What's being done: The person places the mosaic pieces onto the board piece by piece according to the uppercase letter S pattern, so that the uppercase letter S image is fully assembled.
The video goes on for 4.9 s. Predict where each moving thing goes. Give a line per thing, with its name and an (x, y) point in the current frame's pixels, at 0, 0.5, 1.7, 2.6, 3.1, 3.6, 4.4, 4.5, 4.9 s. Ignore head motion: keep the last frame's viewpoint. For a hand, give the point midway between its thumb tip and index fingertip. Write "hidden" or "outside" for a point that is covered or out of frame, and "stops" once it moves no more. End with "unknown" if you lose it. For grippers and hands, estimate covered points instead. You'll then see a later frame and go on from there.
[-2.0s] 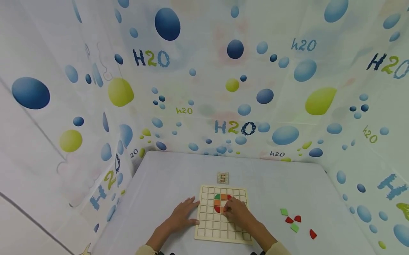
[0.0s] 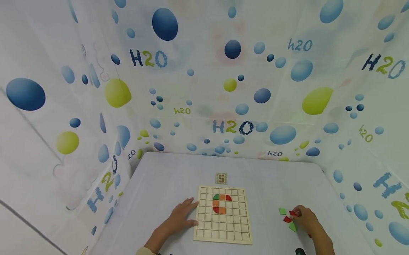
red quarter-circle mosaic tile: (293, 213) (294, 213) (230, 210) stops
right hand: (287, 216) (287, 215) (223, 211) (223, 214) (234, 211) (272, 218) (288, 227) (289, 227) (286, 226)

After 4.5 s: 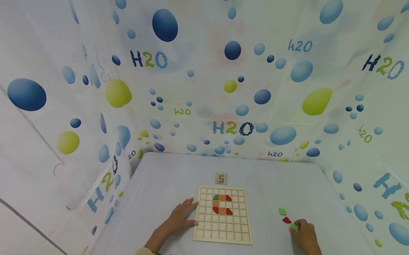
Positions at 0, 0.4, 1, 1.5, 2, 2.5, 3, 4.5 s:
light green square mosaic tile: (294, 227) (291, 226) (266, 217) (234, 213) (230, 217) stops
right hand: (289, 228) (286, 227) (260, 218) (227, 215) (223, 218) (223, 222) (223, 221) (233, 218)

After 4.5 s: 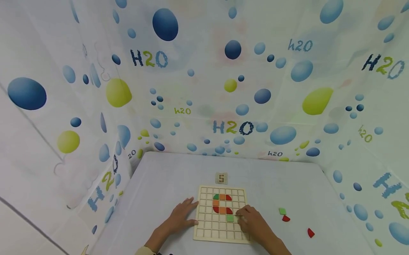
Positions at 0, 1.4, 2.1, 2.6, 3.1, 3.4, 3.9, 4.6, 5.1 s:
red quarter-circle mosaic tile: (311, 232) (311, 233) (305, 232) (307, 231) (301, 226) (294, 227) (261, 222) (236, 224) (232, 225)
right hand: (233, 217) (304, 235) (300, 236) (301, 234) (294, 229) (286, 228) (255, 223) (229, 225) (225, 226)

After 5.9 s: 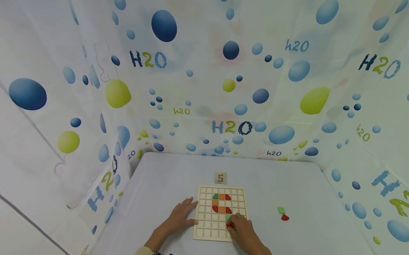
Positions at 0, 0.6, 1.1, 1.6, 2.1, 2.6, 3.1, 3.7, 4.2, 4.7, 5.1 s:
right hand: (222, 228) (221, 227) (221, 225) (226, 223) (225, 223) (222, 227) (222, 227) (222, 226) (224, 226) (225, 226) (258, 208)

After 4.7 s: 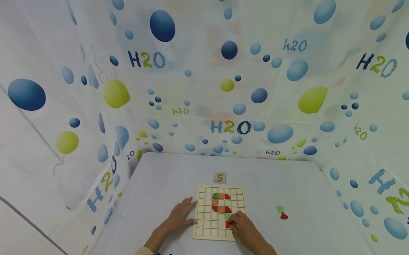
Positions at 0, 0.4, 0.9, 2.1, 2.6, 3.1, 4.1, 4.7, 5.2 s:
light green square mosaic tile: (281, 209) (279, 209) (277, 208) (227, 218) (222, 221) (221, 223) stops
right hand: (224, 225) (257, 207) (271, 209) (221, 218) (215, 223) (214, 225) (214, 227) (230, 216) (275, 215)

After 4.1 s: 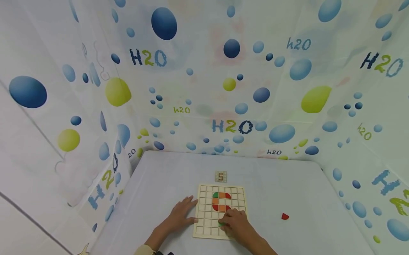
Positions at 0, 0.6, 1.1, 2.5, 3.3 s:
red quarter-circle mosaic tile: (285, 216) (285, 216) (284, 216) (242, 210) hidden
right hand: (214, 226) (230, 215) (276, 215) (234, 212) unknown

